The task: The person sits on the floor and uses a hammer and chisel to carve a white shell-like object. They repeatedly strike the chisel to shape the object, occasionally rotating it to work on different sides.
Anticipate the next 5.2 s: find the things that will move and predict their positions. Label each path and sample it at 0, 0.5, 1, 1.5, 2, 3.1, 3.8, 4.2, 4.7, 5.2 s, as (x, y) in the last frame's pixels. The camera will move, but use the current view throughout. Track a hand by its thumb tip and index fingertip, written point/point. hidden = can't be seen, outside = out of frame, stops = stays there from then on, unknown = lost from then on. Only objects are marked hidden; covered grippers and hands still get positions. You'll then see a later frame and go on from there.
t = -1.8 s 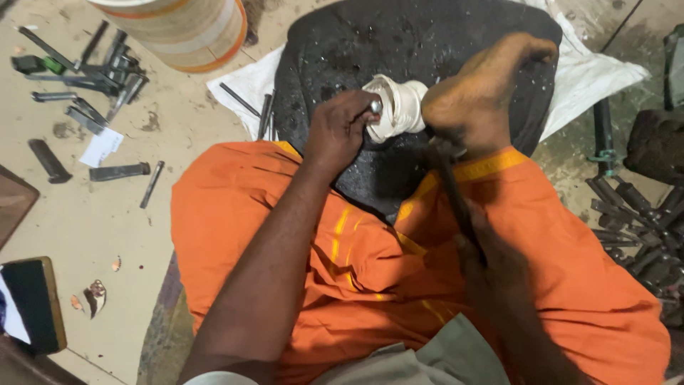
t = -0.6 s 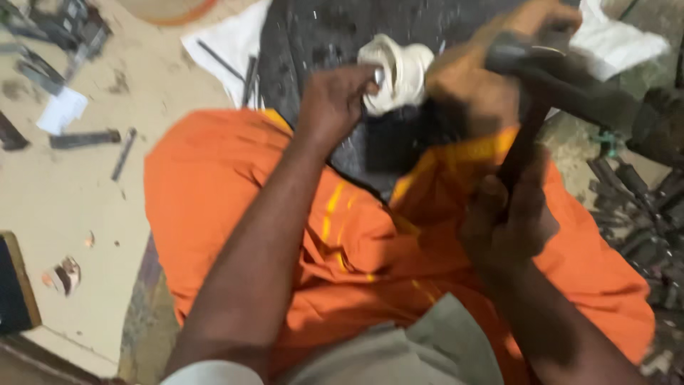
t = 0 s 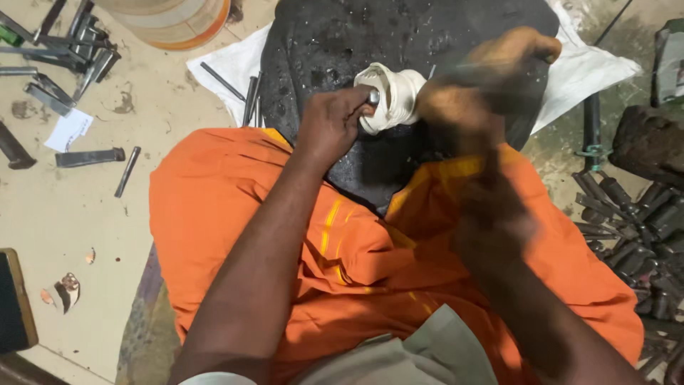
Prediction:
white carved shell-like object: (391, 97) (391, 97) (391, 97) (391, 97) (391, 97) (391, 97) (391, 97) (399, 112) (392, 100) (390, 100)
black-handled hammer: (488, 134) (512, 119) (485, 102) (468, 112) (442, 126) (429, 135) (486, 142) (482, 167) (477, 157) (458, 161)
thin steel chisel: (373, 97) (372, 98) (371, 98) (370, 99) (367, 99) (364, 104) (320, 64) (368, 94) (364, 82) (356, 86)
left hand: (364, 102)/(369, 98) (367, 103)/(371, 96) (368, 105)/(368, 101) (371, 106)/(366, 106) (365, 106)/(367, 105) (357, 109)/(364, 102) (344, 85)/(339, 70) (364, 100)/(367, 90) (359, 88)/(371, 70) (358, 95)/(366, 84)
right hand: (454, 192)/(468, 144) (458, 197)/(451, 184) (463, 180)/(459, 163) (469, 173)/(463, 157) (448, 172)/(444, 137) (442, 195)/(441, 165) (475, 197)/(491, 156) (473, 214)/(490, 182) (472, 207)/(487, 173) (458, 209)/(472, 173)

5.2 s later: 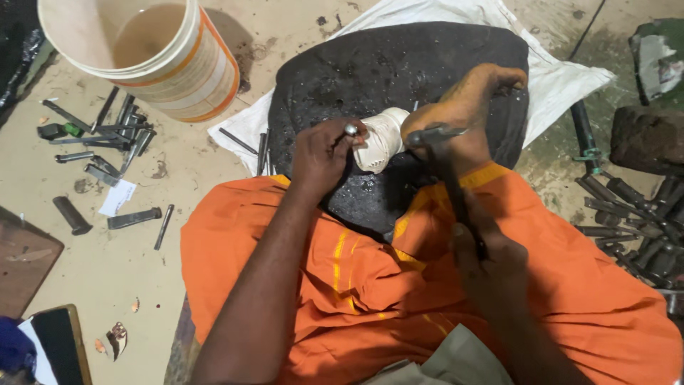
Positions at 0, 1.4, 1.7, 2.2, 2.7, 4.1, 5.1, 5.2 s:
black-handled hammer: (452, 184) (447, 135) (421, 158) (440, 129) (456, 128) (436, 154) (431, 215) (433, 259)
thin steel chisel: (351, 130) (357, 135) (356, 133) (355, 133) (337, 128) (362, 139) (278, 135) (271, 144)
left hand: (354, 138)/(359, 128) (363, 140)/(366, 136) (365, 140)/(366, 136) (365, 142)/(366, 141) (344, 138)/(354, 135) (350, 148)/(359, 138) (287, 147)/(285, 147) (277, 153)/(270, 153)
right hand: (459, 229)/(468, 193) (444, 200)/(436, 163) (447, 198)/(443, 172) (469, 184)/(465, 152) (462, 195)/(467, 156) (423, 227)/(416, 193) (435, 252)/(427, 223) (429, 262)/(418, 238)

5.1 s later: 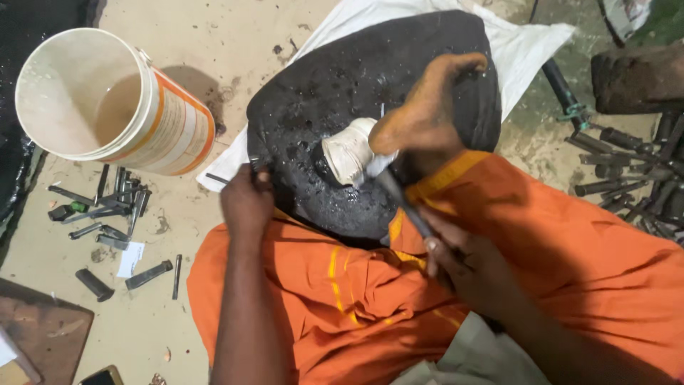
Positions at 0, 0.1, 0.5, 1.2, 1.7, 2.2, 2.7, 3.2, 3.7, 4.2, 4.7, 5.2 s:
white carved shell-like object: (349, 152) (349, 152) (361, 154) (427, 251) outside outside outside outside outside outside outside outside
black-handled hammer: (411, 214) (426, 255) (412, 258) (404, 253) (393, 247) stops
thin steel chisel: (255, 168) (253, 176) (264, 198) stops
left hand: (272, 175)/(270, 175) (265, 181)/(259, 183) (332, 164)/(319, 143) (413, 289)/(405, 268) outside/(428, 351) outside/(427, 368) outside/(384, 286) outside outside/(406, 336) outside/(399, 305) outside/(422, 324) outside/(438, 364)
right hand: (433, 245)/(421, 217) (431, 256)/(417, 233) (410, 257)/(399, 245) (428, 266)/(452, 189) (480, 334)/(503, 272) (477, 333)/(498, 270) outside/(453, 301) outside/(467, 316) outside/(447, 309) (454, 343)/(432, 296) (456, 369)/(433, 303) (451, 330)/(435, 284)

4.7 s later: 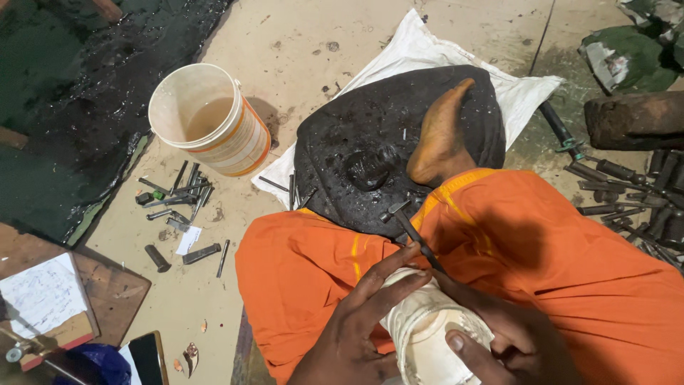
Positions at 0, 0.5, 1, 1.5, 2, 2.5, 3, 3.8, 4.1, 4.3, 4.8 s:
white carved shell-like object: (436, 332) (445, 340) (445, 346) (440, 332) (407, 283) (425, 160) (382, 174) (380, 179) stops
left hand: (422, 359)/(427, 279) (410, 345)/(434, 285) (422, 376)/(451, 301) (399, 358)/(439, 304) (415, 319)/(390, 243) (367, 202)/(360, 166) (371, 206)/(361, 168) (376, 204)/(370, 178) (381, 205)/(369, 179) stops
right hand: (459, 341)/(441, 287) (452, 293)/(439, 254) (451, 272)/(427, 247) (445, 353)/(419, 296) (424, 331)/(435, 253) (433, 192)/(423, 128) (393, 189)/(367, 152) (381, 201)/(373, 175) (391, 203)/(380, 181) (405, 199)/(388, 167) (407, 192)/(397, 177)

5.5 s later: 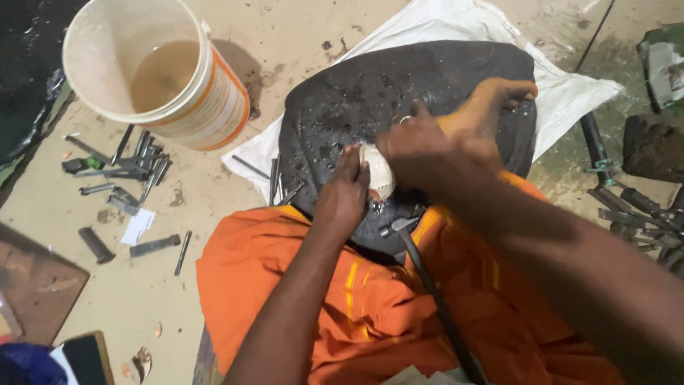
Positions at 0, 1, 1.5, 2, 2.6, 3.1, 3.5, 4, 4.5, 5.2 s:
thin steel chisel: (273, 182) (273, 182) (273, 182) (273, 182) (273, 182) (273, 182) (273, 182) (273, 182) (273, 182) (280, 155)
left hand: (366, 178)/(368, 160) (381, 185)/(365, 148) (388, 193)/(369, 158) (382, 192)/(368, 170) (379, 204)/(369, 182) (371, 234)/(361, 199) (398, 308)/(391, 301) (397, 309)/(395, 298) (228, 201)/(220, 191) (276, 142)/(277, 149)
right hand: (396, 172)/(396, 158) (382, 173)/(383, 134) (392, 181)/(377, 149) (390, 189)/(367, 151) (393, 206)/(352, 137) (461, 251)/(449, 222) (454, 245)/(450, 223) (457, 252)/(454, 229) (460, 262)/(461, 250) (452, 250)/(457, 251)

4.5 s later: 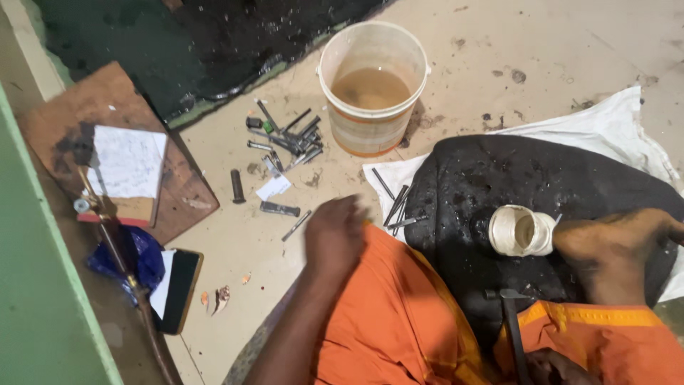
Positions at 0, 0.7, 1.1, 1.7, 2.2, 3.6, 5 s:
black-handled hammer: (514, 337) (514, 337) (514, 337) (514, 337) (529, 348) (525, 215) (528, 222)
thin steel chisel: (397, 204) (403, 191) (406, 180) (438, 187) (482, 209) (524, 226) (526, 225)
left hand: (364, 209)/(361, 197) (404, 179)/(400, 185) (405, 175)/(405, 182) (446, 199)/(445, 191) (484, 218)/(484, 211) (523, 235)/(520, 231) (527, 231)/(522, 229)
right hand: (524, 377)/(528, 366) (521, 360)/(526, 363) (521, 359)/(522, 361) (526, 356)/(526, 345) outside/(545, 373) (612, 345)/(625, 306) (626, 341)/(638, 302)

